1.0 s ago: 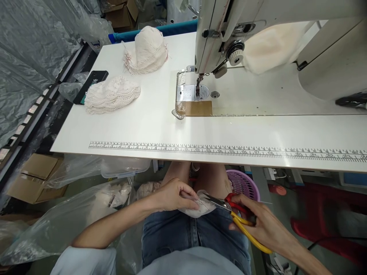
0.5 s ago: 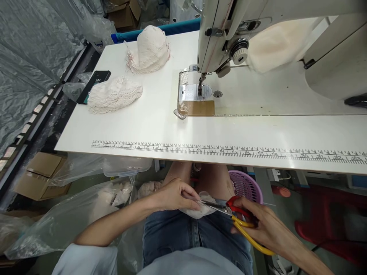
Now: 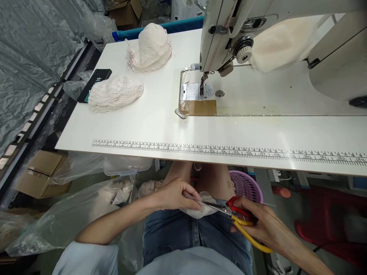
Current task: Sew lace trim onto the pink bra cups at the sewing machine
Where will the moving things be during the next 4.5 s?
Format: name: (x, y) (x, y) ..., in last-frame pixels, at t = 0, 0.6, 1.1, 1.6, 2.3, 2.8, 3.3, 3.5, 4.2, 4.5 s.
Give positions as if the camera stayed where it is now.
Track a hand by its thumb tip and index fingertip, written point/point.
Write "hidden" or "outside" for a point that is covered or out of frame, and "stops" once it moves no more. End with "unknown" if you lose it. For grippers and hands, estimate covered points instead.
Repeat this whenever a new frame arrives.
red and yellow scissors: (234, 213) (238, 213) (268, 177) (313, 123) stops
left hand: (204, 210)/(203, 205) (206, 211)/(205, 204) (200, 217)/(201, 208) (201, 219)/(201, 211) (195, 201)/(200, 203) (200, 203)/(201, 203) (200, 211)/(199, 207) (202, 212)/(201, 209) (193, 220)/(191, 215) (195, 226)/(194, 214)

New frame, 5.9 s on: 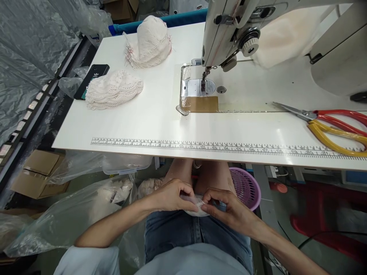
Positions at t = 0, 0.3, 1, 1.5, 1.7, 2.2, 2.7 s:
pale pink bra cup with lace: (198, 207) (200, 206) (200, 207) (200, 207) (201, 207) (200, 216) (203, 211)
left hand: (202, 212)/(194, 210) (201, 211)/(197, 209) (201, 212)/(197, 209) (202, 214)/(200, 210) (202, 215)/(199, 211) (208, 218)/(200, 216) (212, 214)/(205, 210)
right hand: (201, 207)/(206, 211) (201, 210)/(203, 209) (203, 206)/(206, 212) (203, 208)/(206, 213) (202, 207)/(205, 212) (207, 216)/(210, 218) (207, 212)/(210, 214)

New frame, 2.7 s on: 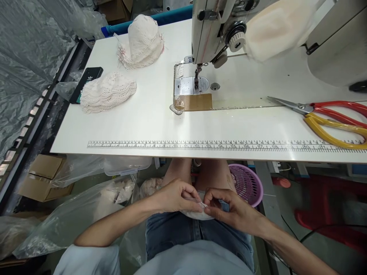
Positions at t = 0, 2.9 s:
red and yellow scissors: (310, 112) (236, 214)
left hand: (208, 212)/(203, 208) (201, 213)/(200, 208)
right hand: (203, 210)/(207, 213) (238, 228)/(232, 206)

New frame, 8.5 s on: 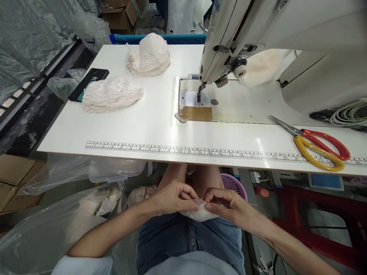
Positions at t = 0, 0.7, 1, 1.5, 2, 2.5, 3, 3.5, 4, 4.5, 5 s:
pale pink bra cup with lace: (200, 212) (198, 212) (201, 209) (202, 209) (204, 211) (203, 211) (204, 210) (202, 211) (202, 212) (197, 210) (193, 203)
left hand: (203, 209)/(201, 206) (196, 209)/(197, 210) (197, 217)/(199, 211) (202, 218)/(203, 210) (204, 215)/(203, 213) (201, 213)/(202, 215) (201, 217)/(201, 215) (202, 222)/(201, 215) (202, 215)/(197, 214) (204, 210)/(200, 207) (200, 192)/(185, 189)
right hand: (204, 206)/(206, 210) (206, 201)/(208, 207) (205, 200)/(208, 206) (206, 202)/(208, 208) (208, 213)/(207, 210) (206, 216)/(207, 213) (209, 211)/(209, 213) (207, 216)/(208, 217) (205, 211)/(206, 212) (210, 208)/(208, 202) (214, 197)/(220, 202)

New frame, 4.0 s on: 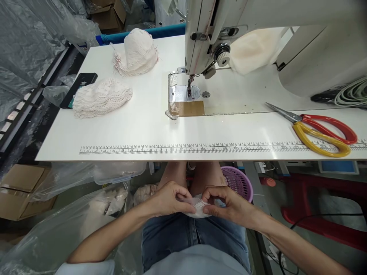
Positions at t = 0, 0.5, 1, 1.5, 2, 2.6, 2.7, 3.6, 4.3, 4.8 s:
pale pink bra cup with lace: (198, 208) (194, 206) (186, 201) (215, 197) (225, 220) (227, 230) (220, 223) (261, 205) (253, 201) (225, 213)
loose pale pink lace piece: hidden hidden hidden (120, 100) (120, 118) stops
left hand: (198, 212)/(194, 210) (200, 206)/(197, 203) (192, 190)/(179, 187) (120, 73)/(119, 78) (241, 224)/(220, 197) (244, 225)/(226, 213) (245, 217)/(226, 211) (279, 207)/(253, 201) (275, 206)/(246, 199) (240, 210)/(220, 209)
right hand: (201, 207)/(203, 208) (206, 204)/(205, 198) (207, 194)/(214, 198) (228, 175)/(230, 173) (242, 212)/(231, 199) (252, 202)/(246, 205) (235, 199)/(237, 201) (270, 186)/(270, 194) (262, 194)/(259, 199) (237, 203)/(234, 211)

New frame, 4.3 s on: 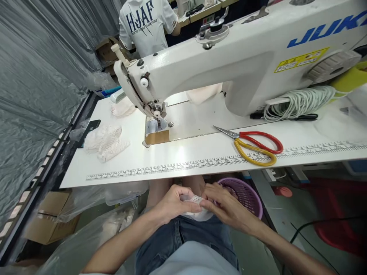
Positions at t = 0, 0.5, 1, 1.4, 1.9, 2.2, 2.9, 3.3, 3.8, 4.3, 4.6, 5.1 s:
pale pink bra cup with lace: (197, 208) (170, 217) (158, 210) (147, 196) (152, 193) (163, 205) (167, 208) (165, 204) (138, 168) (146, 155) (147, 152) (152, 144)
left hand: (207, 210)/(197, 207) (172, 212)/(171, 215) (158, 203)/(160, 207) (147, 207)/(150, 203) (152, 198)/(156, 199) (167, 199)/(162, 204) (169, 210)/(166, 206) (165, 201)/(162, 202) (148, 153)/(141, 152) (154, 138)/(146, 134) (155, 137)/(149, 134) (151, 126)/(159, 131)
right hand: (201, 201)/(205, 206) (175, 208)/(180, 216) (160, 205)/(166, 210) (157, 203)/(156, 204) (175, 199)/(178, 207) (215, 199)/(213, 205) (172, 201)/(180, 207) (169, 197)/(178, 202) (155, 150)/(161, 155) (162, 134)/(158, 137) (163, 134)/(159, 137) (159, 134)/(156, 136)

